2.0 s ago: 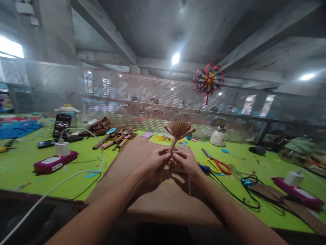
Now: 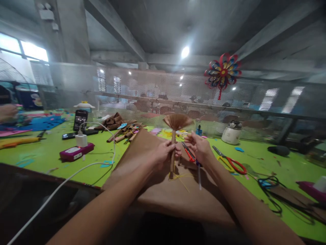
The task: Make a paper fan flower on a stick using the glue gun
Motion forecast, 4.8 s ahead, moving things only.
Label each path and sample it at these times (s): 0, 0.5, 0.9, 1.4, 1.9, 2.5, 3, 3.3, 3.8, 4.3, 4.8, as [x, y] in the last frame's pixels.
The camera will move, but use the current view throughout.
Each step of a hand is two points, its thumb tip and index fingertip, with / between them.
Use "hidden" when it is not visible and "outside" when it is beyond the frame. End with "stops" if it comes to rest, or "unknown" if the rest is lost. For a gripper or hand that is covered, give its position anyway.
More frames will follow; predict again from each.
brown paper fan on a stick with yellow strings: [174, 137] [169, 134] [167, 130] [167, 132] [170, 137] [170, 136] [174, 130] [173, 129] [165, 132] [167, 131] [178, 132]
left hand: [177, 145]/[178, 145] [169, 140]/[172, 138] [165, 135]/[169, 137] [169, 138]/[172, 139] [171, 142]/[174, 143] [172, 142]/[175, 143] [177, 139]/[178, 138] [175, 138]/[176, 138] [170, 138]/[171, 137] [171, 138]/[172, 137] [179, 144]/[180, 142]
right hand: [191, 132]/[189, 137] [175, 148]/[169, 151] [161, 166]/[161, 174] [159, 175]/[163, 186] [160, 181]/[162, 195] [157, 189]/[165, 208] [175, 157]/[179, 167] [171, 165]/[170, 170] [169, 162]/[171, 168] [173, 176]/[175, 182] [196, 133]/[195, 136]

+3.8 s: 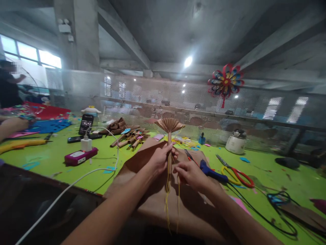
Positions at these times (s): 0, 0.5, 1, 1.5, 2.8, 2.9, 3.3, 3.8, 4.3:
brown paper fan on a stick with yellow strings: [170, 139] [172, 137] [183, 139] [187, 143] [182, 141] [181, 140] [180, 141] [171, 138] [168, 138]
left hand: [174, 144]/[175, 144] [176, 145]/[176, 144] [184, 151]/[185, 149] [188, 155]/[187, 153] [182, 152]/[185, 150] [182, 151]/[184, 149] [182, 150]/[183, 152] [175, 145]/[176, 147] [171, 142]/[173, 143]
right hand: [174, 170]/[175, 177] [177, 185]/[179, 191] [202, 141]/[200, 144] [204, 146]/[205, 148] [197, 146]/[198, 150] [194, 147]/[194, 151] [186, 148]/[183, 153] [179, 155]/[173, 158] [165, 174]/[165, 184]

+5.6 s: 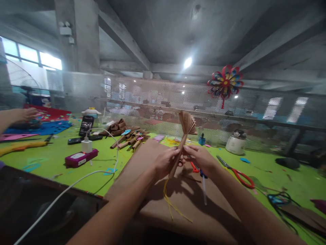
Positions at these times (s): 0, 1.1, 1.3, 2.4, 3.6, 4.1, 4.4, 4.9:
brown paper fan on a stick with yellow strings: [183, 140] [193, 142] [193, 142] [185, 145] [176, 140] [171, 140] [175, 142] [178, 141]
blue hot glue gun: [203, 174] [203, 174] [203, 174] [203, 174] [203, 174] [210, 170] [217, 158] [207, 152]
left hand: [181, 151]/[185, 152] [191, 162]/[186, 160] [190, 162]/[189, 159] [188, 157]/[189, 160] [179, 150]/[178, 156] [174, 145]/[172, 146] [177, 152]/[176, 153] [182, 151]/[180, 152]
right hand: [184, 148]/[181, 152] [186, 145]/[187, 148] [188, 145]/[186, 148] [187, 148]/[183, 154] unknown

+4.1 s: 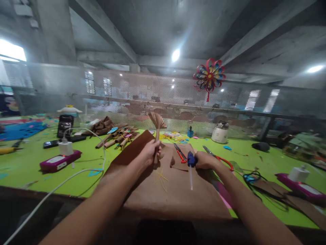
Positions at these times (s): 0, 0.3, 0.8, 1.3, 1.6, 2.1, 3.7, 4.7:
brown paper fan on a stick with yellow strings: [157, 135] [162, 137] [165, 135] [158, 134] [153, 138] [144, 137] [155, 133] [165, 134]
blue hot glue gun: [193, 160] [199, 149] [186, 144] [192, 160] [185, 162] stops
left hand: [161, 140]/[159, 141] [164, 146]/[163, 147] [168, 145]/[167, 146] [163, 142]/[166, 141] [161, 141]/[163, 141] [156, 138]/[155, 137] [162, 141]/[162, 144] [166, 143]/[167, 150]
right hand: [197, 166]/[196, 165] [201, 155]/[200, 154] [187, 146]/[183, 152] [190, 154]/[188, 152] [167, 155]/[167, 156] [158, 162]/[156, 155] [169, 182]/[173, 191] unknown

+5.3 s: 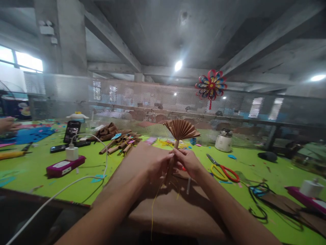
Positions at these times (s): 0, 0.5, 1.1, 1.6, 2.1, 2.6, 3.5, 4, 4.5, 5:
brown paper fan on a stick with yellow strings: [176, 144] [175, 145] [162, 143] [165, 141] [166, 142] stops
blue hot glue gun: [189, 170] [189, 170] [196, 168] [201, 151] [179, 150] [180, 150] stops
left hand: [174, 155]/[180, 161] [176, 157]/[179, 158] [165, 149]/[165, 151] [167, 151]/[165, 153] unknown
right hand: [174, 150]/[171, 157] [181, 147]/[179, 154] [200, 171]/[200, 171] [202, 158]/[200, 157] [184, 151]/[181, 160] [184, 151]/[182, 160] [184, 150]/[184, 161] [184, 150]/[186, 163] stops

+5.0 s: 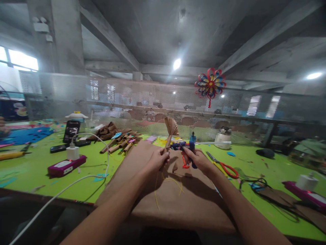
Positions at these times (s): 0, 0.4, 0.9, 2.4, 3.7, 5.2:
left hand: [171, 153]/[169, 155] [171, 154]/[169, 155] [171, 154]/[170, 155] [171, 155]/[169, 156] [168, 154]/[167, 154] [180, 159]/[174, 156]
right hand: [185, 149]/[188, 161] [185, 148]/[187, 161] [184, 150]/[188, 162] [184, 150]/[189, 163] [184, 151]/[188, 163] [185, 153]/[185, 151]

